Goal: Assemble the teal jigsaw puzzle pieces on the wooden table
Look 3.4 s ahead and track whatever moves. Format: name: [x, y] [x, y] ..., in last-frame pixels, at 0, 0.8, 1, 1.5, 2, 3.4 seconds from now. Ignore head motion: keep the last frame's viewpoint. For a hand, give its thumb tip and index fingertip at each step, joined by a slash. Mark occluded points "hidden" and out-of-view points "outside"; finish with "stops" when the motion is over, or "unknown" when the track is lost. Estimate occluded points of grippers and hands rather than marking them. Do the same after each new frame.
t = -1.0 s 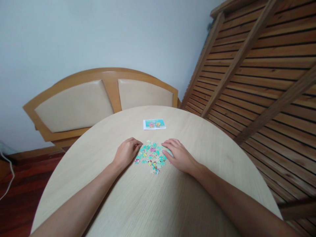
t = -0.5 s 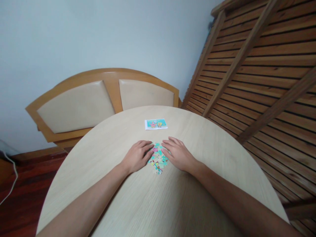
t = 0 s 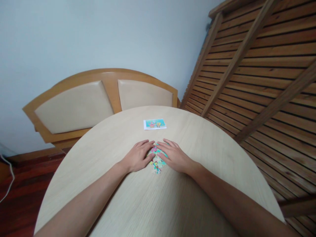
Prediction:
pink jigsaw piece: hidden hidden hidden [158, 158] [160, 154] [173, 164]
left hand: [154, 155]/[157, 146] [154, 155]/[156, 147] [154, 154]/[155, 149] [154, 154]/[156, 148] [153, 153]/[155, 148] [142, 142]/[142, 145]
right hand: [158, 154]/[154, 146] [157, 163]/[155, 155] [157, 163]/[157, 159] [159, 159]/[158, 159] [161, 152]/[159, 152] [172, 156]/[167, 154]

